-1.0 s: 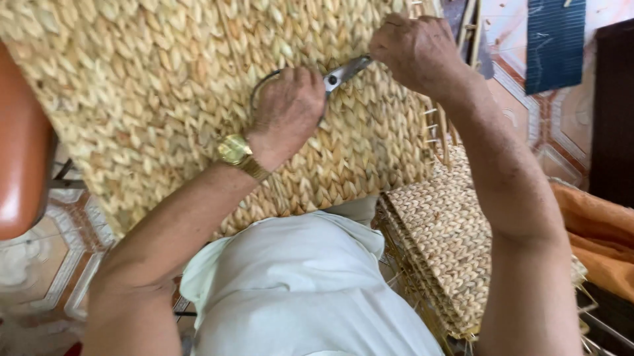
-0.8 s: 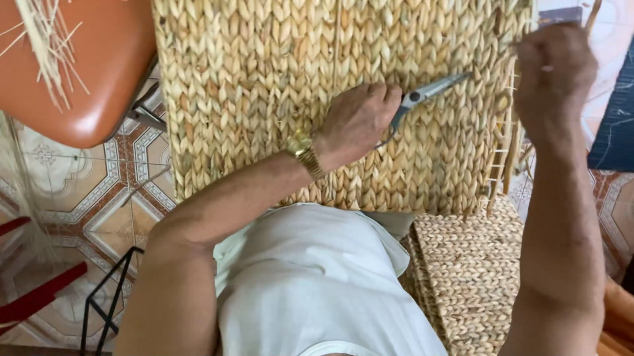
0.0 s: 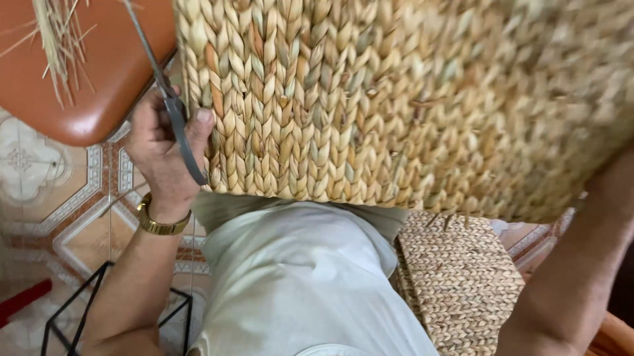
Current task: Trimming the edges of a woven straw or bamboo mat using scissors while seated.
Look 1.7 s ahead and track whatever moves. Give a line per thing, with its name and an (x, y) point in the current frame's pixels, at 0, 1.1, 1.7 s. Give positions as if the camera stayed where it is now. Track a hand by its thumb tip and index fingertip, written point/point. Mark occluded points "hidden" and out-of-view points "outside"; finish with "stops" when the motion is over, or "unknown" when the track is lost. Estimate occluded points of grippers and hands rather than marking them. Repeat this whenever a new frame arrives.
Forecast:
metal scissors with dark handles: (166, 94) (193, 106) (260, 110)
large woven straw mat: (396, 104) (367, 112) (346, 115)
left hand: (213, 109)/(192, 97) (210, 125)/(187, 110) (241, 140)/(234, 99)
right hand: (627, 114)/(588, 107) (577, 109)/(584, 100) (326, 51)/(331, 58)

